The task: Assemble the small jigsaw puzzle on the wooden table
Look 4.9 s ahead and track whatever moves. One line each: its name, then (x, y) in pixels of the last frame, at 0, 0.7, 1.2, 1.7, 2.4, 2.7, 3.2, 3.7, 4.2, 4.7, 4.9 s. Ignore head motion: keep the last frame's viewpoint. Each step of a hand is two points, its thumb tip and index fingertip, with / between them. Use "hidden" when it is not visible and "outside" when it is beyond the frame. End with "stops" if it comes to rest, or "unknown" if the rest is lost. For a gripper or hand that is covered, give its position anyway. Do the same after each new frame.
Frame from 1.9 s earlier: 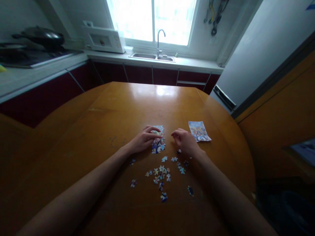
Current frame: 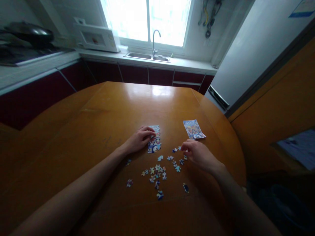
dark blue and white puzzle piece: (186, 187) (184, 187) (160, 147) (156, 149) stops
left hand: (152, 137)/(156, 136) (153, 138)/(157, 137) (155, 149)/(153, 148) (154, 150)/(153, 148) (155, 149)/(153, 148) (155, 150)/(153, 148) (155, 149)/(153, 148) (150, 132)/(152, 133) (149, 132)/(151, 131) stops
right hand: (186, 153)/(181, 153) (186, 185)/(185, 189) (162, 146)/(160, 148) (159, 148)/(157, 150) (159, 148)/(159, 151) (158, 152)/(160, 156) (162, 150)/(158, 154) (165, 148)/(159, 147) (175, 142)/(170, 143) (184, 137)/(178, 137) (181, 138)/(176, 139)

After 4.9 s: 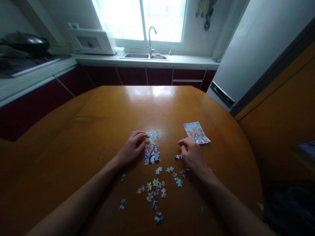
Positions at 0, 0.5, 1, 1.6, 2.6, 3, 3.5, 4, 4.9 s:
light blue puzzle piece: (158, 170) (158, 170) (158, 170) (158, 170) (158, 170) (159, 167) (161, 132) (158, 132) (158, 133)
left hand: (146, 140)/(149, 138) (147, 141)/(149, 139) (147, 141)/(149, 139) (147, 141)/(150, 140) (147, 141)/(150, 140) (149, 142)/(154, 138) (152, 146)/(156, 138) stops
right hand: (183, 145)/(177, 146) (184, 144)/(179, 144) (188, 142)/(183, 142) (184, 158)/(184, 157) (164, 165)/(162, 165) (161, 165)/(159, 167) (160, 129)/(159, 129) (159, 131)/(160, 130) (159, 136)/(155, 137)

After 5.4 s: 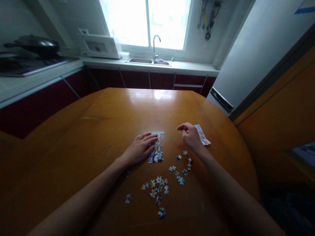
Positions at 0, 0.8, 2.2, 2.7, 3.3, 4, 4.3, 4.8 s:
pale blue puzzle piece: (185, 153) (185, 153) (185, 143) (182, 144) (176, 143) (163, 133) stops
right hand: (183, 129)/(177, 131) (193, 140)/(188, 140) (185, 144)/(184, 140) (182, 144)/(182, 144) (177, 143)/(176, 140) (166, 133)/(163, 133) (163, 135)/(162, 135) (164, 135)/(162, 136)

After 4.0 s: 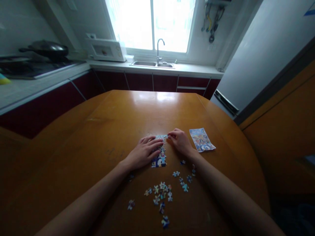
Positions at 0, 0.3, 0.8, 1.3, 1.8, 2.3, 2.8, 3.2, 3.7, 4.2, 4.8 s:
right hand: (169, 136)/(167, 137) (167, 138)/(165, 139) (168, 138)/(166, 139) (172, 137)/(166, 138) (170, 138)/(165, 141) (170, 139)/(164, 141) (170, 139)/(165, 140) (169, 138)/(165, 140) (173, 138)/(169, 138) (175, 172)/(173, 171) (175, 173)/(173, 174)

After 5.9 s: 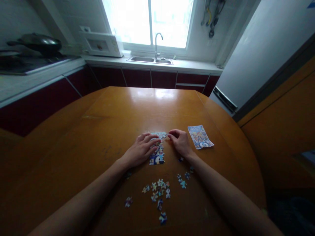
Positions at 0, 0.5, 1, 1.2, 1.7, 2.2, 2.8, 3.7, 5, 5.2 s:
right hand: (168, 134)/(167, 135) (166, 137)/(165, 137) (166, 138)/(165, 138) (167, 135)/(166, 134) (170, 131)/(168, 133) (166, 136)/(164, 138) (165, 137)/(163, 140) (169, 138)/(164, 141) (174, 135)/(168, 136) (173, 135)/(168, 137)

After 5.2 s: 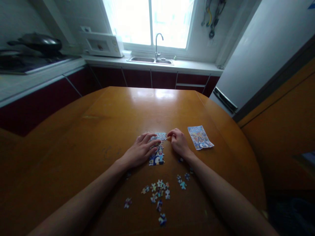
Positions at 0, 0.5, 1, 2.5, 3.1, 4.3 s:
yellowish green puzzle piece: (153, 187) (153, 187) (153, 187) hidden hidden (164, 142)
left hand: (156, 148)/(161, 142) (156, 147)/(161, 142) (157, 147)/(161, 142) (154, 143)/(157, 136) (154, 142)/(157, 135) (157, 147)/(162, 143)
right hand: (173, 135)/(167, 137) (172, 136)/(166, 138) (172, 136)/(167, 138) (156, 179)/(158, 182) (157, 190)/(153, 184) (165, 139)/(164, 140)

